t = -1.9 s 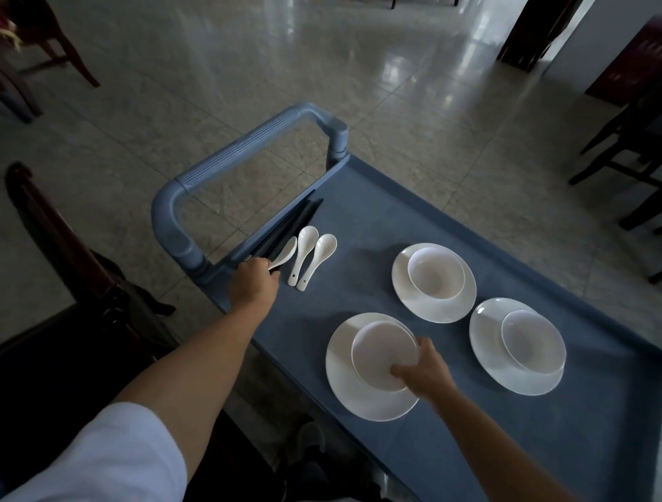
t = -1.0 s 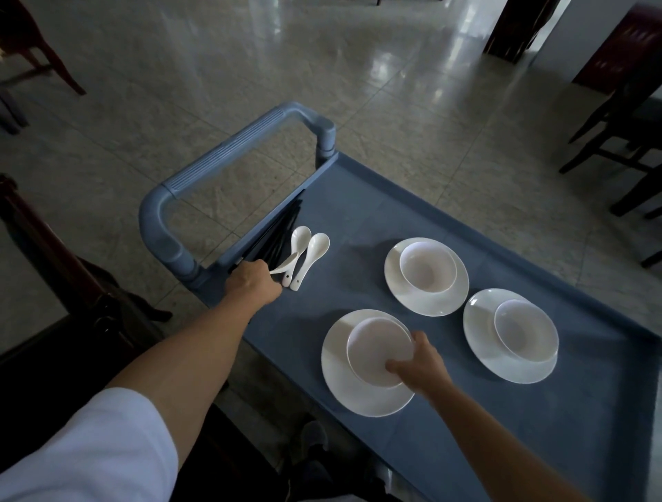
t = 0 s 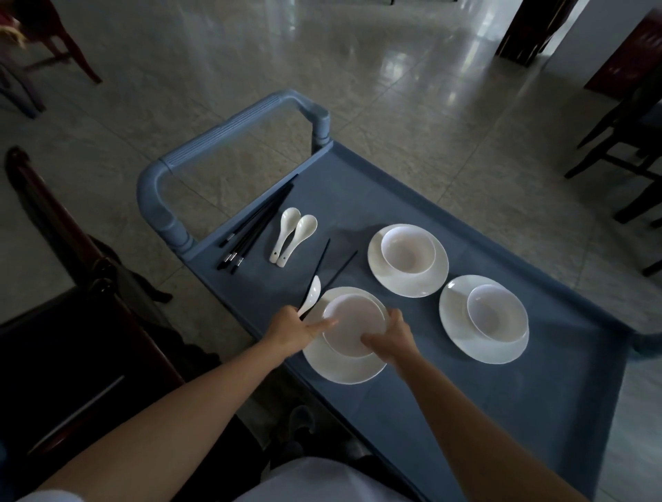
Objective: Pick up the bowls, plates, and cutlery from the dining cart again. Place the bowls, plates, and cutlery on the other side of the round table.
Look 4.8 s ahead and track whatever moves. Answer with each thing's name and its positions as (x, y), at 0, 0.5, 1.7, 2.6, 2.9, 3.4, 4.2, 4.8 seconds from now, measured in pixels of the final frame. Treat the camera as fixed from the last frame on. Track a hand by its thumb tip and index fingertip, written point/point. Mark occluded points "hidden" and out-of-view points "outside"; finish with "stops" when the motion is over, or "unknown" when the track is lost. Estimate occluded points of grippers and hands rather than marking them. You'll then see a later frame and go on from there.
white plate: (346, 336) (343, 355) hidden hidden hidden hidden hidden hidden
white bowl: (355, 325) (341, 345) hidden hidden hidden hidden hidden hidden
white ceramic spoon: (310, 297) (301, 327) hidden hidden hidden hidden hidden hidden
pair of black chopsticks: (319, 288) (315, 331) hidden hidden hidden hidden hidden hidden
left hand: (336, 319)/(309, 330) (324, 363)/(311, 355) unknown
right hand: (361, 339)/(381, 315) (360, 353)/(374, 326) unknown

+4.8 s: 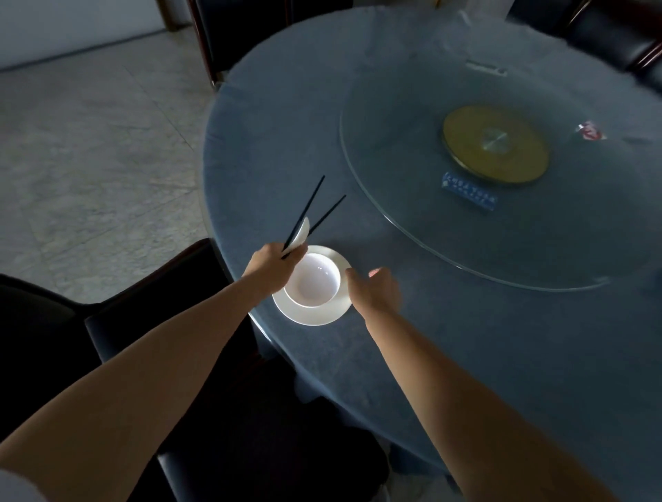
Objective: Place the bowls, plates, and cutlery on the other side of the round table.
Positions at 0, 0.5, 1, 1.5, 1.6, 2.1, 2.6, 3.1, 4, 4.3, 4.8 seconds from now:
white ceramic spoon: (298, 236) (361, 280) (364, 299) (328, 307) (323, 306) (314, 287) (322, 288) (328, 284) (319, 287) stops
pair of black chopsticks: (298, 235) (389, 296) (423, 335) (382, 340) (379, 340) (365, 332) (370, 318) (377, 305) (381, 316) (375, 316) (394, 333)
left hand: (302, 246)/(290, 266) (384, 294)/(391, 330) (371, 317)/(357, 329) (342, 347)/(350, 338) (343, 338)/(344, 334) (331, 296)/(330, 307) (303, 296)/(297, 305) (304, 298)/(291, 296) (284, 297)/(286, 309) (366, 313)/(371, 336) (379, 373)/(389, 378)
right hand: (350, 269)/(365, 277) (399, 258)/(385, 280) (384, 294)/(393, 310) (339, 330)/(347, 332) (338, 332)/(345, 336) (330, 325)/(338, 330) (337, 309)/(345, 315) (347, 297)/(357, 298) (368, 287)/(368, 303) (371, 286)/(366, 304) (394, 292)/(376, 313)

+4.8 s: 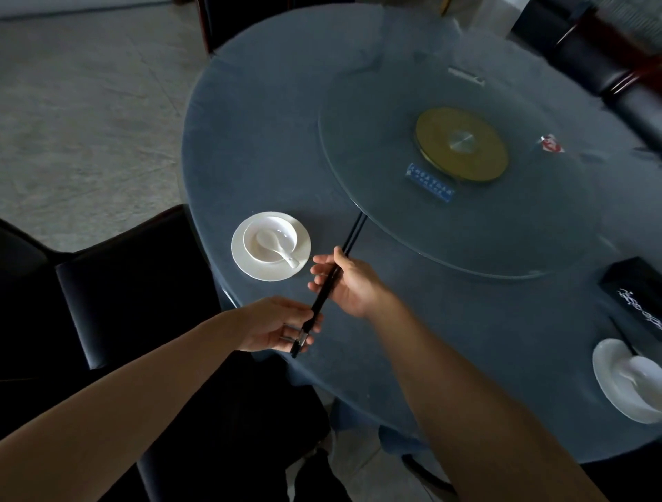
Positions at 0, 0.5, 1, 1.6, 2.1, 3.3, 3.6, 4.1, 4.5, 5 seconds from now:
pair of black chopsticks: (328, 285) (327, 292) (326, 289) (331, 284) (307, 285) (293, 261) stops
left hand: (311, 317)/(320, 322) (306, 326)/(314, 322) (292, 314)/(304, 323) (284, 317)/(291, 317) (267, 319)/(273, 320) (249, 291)/(253, 289) (242, 295)/(246, 294) (261, 292)/(251, 290) (260, 288)/(254, 301) (258, 284)/(253, 300)
right hand: (333, 250)/(314, 265) (333, 264)/(326, 279) (338, 267)/(336, 275) (341, 269)/(341, 273) (317, 271)/(317, 274) (314, 255)/(313, 255) (311, 269)/(308, 268) (319, 329)/(316, 328) (322, 359)/(318, 359) (337, 351)/(332, 352)

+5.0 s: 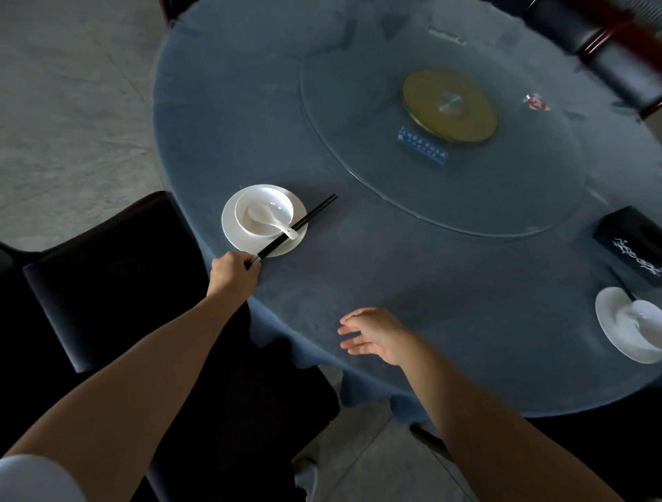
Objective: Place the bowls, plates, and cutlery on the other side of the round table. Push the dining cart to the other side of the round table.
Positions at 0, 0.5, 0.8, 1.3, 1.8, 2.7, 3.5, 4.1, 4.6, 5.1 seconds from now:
left hand: (256, 261)/(252, 278) (236, 286)/(225, 287) (268, 362)/(257, 355) outside/(421, 493) outside unknown
right hand: (348, 322)/(343, 324) (371, 345)/(363, 346) (406, 400)/(397, 400) outside outside unknown

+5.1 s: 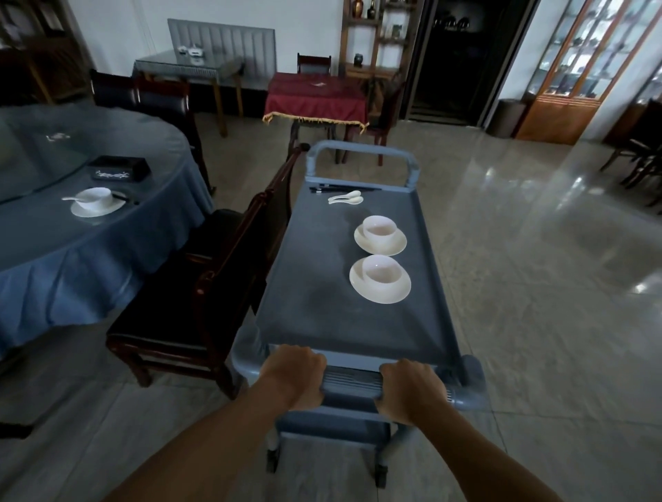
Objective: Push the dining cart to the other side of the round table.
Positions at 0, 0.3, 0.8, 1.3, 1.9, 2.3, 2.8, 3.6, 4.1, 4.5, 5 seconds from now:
blue-gray dining cart: (359, 264) (364, 236) (366, 201) (369, 176) (365, 152) (363, 143) (354, 133) (338, 118) (327, 111) (312, 106) (294, 100)
left hand: (318, 384)/(310, 370) (332, 319)/(325, 310) (366, 248)/(362, 241) (387, 203)/(382, 201) (397, 171)/(393, 169) (404, 157)/(401, 155) (402, 142)/(398, 141) (389, 121)/(385, 122) (379, 112)/(374, 114) (363, 105)/(358, 106) (342, 99)/(338, 99)
right hand: (373, 394)/(381, 383) (379, 326)/(384, 320) (400, 251)/(403, 246) (415, 203)/(416, 202) (420, 168)/(418, 168) (425, 154)/(420, 155) (418, 138)/(415, 138) (399, 119)/(396, 119) (386, 110)/(384, 110) (370, 103)/(366, 104) (348, 96)/(347, 97)

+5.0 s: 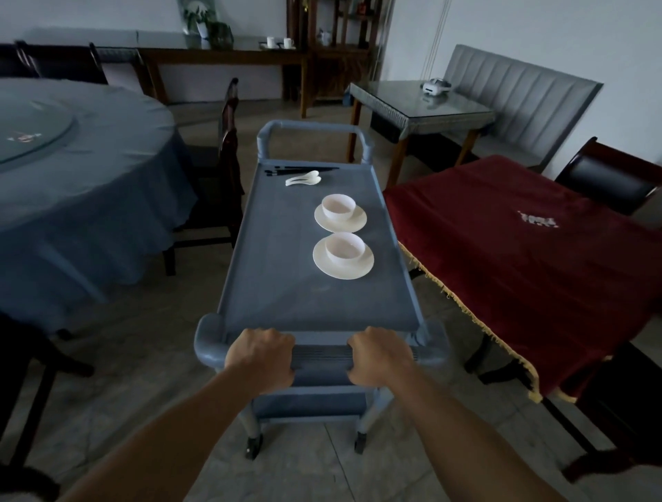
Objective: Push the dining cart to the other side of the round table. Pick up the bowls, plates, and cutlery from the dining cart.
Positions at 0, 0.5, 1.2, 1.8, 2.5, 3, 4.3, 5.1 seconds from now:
blue-gray dining cart: (319, 238) (326, 199) (329, 153) (324, 127) (321, 122) (315, 116) (309, 132) (309, 132)
left hand: (291, 365)/(282, 354) (315, 279)/(307, 273) (328, 201)/(321, 197) (327, 160)/(320, 158) (321, 150)/(317, 148) (320, 144)/(315, 143) (291, 136)/(287, 141) (275, 129)/(275, 133)
right hand: (350, 367)/(357, 359) (360, 280)/(366, 276) (361, 201)/(366, 200) (350, 161)/(354, 161) (345, 153)/(349, 152) (342, 144)/(347, 140) (317, 138)/(319, 143) (293, 138)/(296, 141)

